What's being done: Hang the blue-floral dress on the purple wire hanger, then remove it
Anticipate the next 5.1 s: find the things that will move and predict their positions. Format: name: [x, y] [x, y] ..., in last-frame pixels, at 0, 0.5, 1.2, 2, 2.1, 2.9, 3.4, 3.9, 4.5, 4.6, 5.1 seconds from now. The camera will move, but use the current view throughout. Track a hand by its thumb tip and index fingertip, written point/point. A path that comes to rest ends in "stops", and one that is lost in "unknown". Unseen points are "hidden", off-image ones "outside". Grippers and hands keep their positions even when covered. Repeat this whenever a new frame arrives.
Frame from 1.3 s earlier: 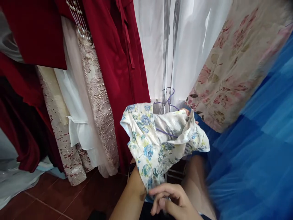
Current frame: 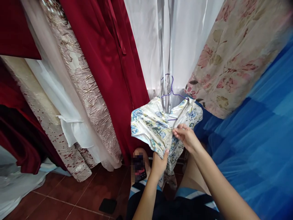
blue-floral dress: [165, 133] [167, 135] [172, 135] [179, 140] [181, 143] [191, 166] [183, 149] [167, 141] [168, 146] [170, 147] [165, 143]
left hand: [168, 151]/[165, 144] [163, 151]/[162, 147] [167, 98]/[168, 100] [161, 127]/[164, 128] [169, 127]/[171, 128] [188, 165]/[189, 158] [155, 153]/[157, 144] [137, 126]/[142, 130] [144, 132]/[144, 138] [148, 137]/[144, 142] [137, 117]/[138, 119]
right hand: [173, 129]/[179, 130] [172, 97]/[180, 97] [171, 108]/[179, 109] [187, 137]/[186, 130] [185, 140]/[183, 136] [185, 127]/[185, 127] [196, 118]/[196, 117] [185, 117]/[181, 115] [184, 120]/[185, 122] [185, 120]/[187, 122] [184, 121]/[188, 125]

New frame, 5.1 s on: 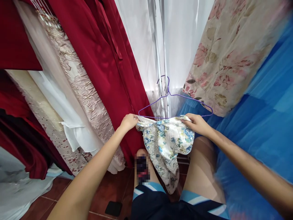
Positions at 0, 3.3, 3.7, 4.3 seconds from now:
blue-floral dress: [166, 144] [163, 148] [174, 145] [165, 137]
purple wire hanger: [171, 103] hidden [161, 102] [161, 102]
right hand: [183, 121]/[187, 125] [188, 146]/[193, 136] [198, 145]/[196, 143] [169, 152]/[170, 156]

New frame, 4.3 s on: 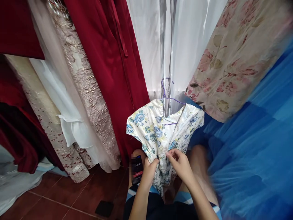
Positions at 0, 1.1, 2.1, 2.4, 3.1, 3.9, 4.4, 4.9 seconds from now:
blue-floral dress: [164, 137] [165, 136] [164, 136] [164, 135] [165, 140] [166, 140] [164, 133] [170, 140]
left hand: [159, 158]/[157, 150] [168, 160]/[168, 161] [167, 163]/[169, 165] [168, 166]/[169, 167] [164, 114]/[169, 107] [161, 106]/[163, 108] [133, 97]/[136, 98] unknown
right hand: [167, 153]/[168, 157] [172, 158]/[171, 162] [173, 126]/[170, 126] [171, 108]/[167, 109] [172, 112]/[171, 113] [167, 117]/[168, 121] [170, 132]/[171, 136] [173, 141]/[173, 145]

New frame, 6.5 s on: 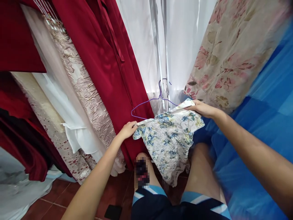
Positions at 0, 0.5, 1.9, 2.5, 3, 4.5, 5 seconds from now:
blue-floral dress: [170, 137] [170, 133] [172, 145] [172, 141] [173, 140] [170, 143] [175, 136]
purple wire hanger: [162, 105] [162, 104] hidden hidden [170, 100] stops
left hand: [137, 127]/[137, 129] [139, 109]/[137, 103] unknown
right hand: [184, 110]/[181, 108] [185, 108]/[183, 111] [168, 214]/[150, 201] [181, 165]/[174, 168] [176, 153]/[179, 150] [178, 156]/[176, 159] [178, 153]/[177, 155]

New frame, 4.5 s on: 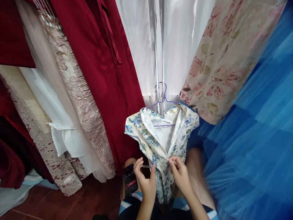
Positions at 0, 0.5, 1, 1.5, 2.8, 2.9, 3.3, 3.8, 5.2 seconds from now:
blue-floral dress: [163, 147] [168, 140] [164, 142] [163, 139] [166, 141] [164, 142] [163, 141] [170, 141] [181, 165]
right hand: [170, 160]/[168, 164] [170, 158]/[169, 160] [168, 121]/[169, 122] [169, 103]/[169, 105] [167, 120]/[167, 119] [162, 115]/[162, 117] [162, 123]/[166, 127] [177, 136]/[180, 141] [182, 136]/[182, 139]

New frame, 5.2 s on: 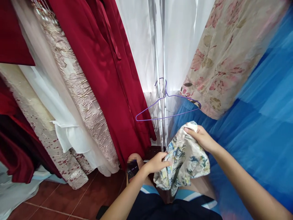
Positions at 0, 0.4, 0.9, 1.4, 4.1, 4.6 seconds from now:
blue-floral dress: [183, 159] [172, 150] [162, 140] [175, 140] [152, 143] [154, 150]
left hand: [171, 163]/[172, 162] [141, 141]/[147, 140] [144, 116]/[148, 114] [148, 112]/[152, 107] unknown
right hand: [184, 131]/[184, 134] [182, 120]/[179, 115] [174, 122]/[175, 125] [204, 115]/[205, 101] [179, 173]/[175, 163] [184, 166]/[181, 162]

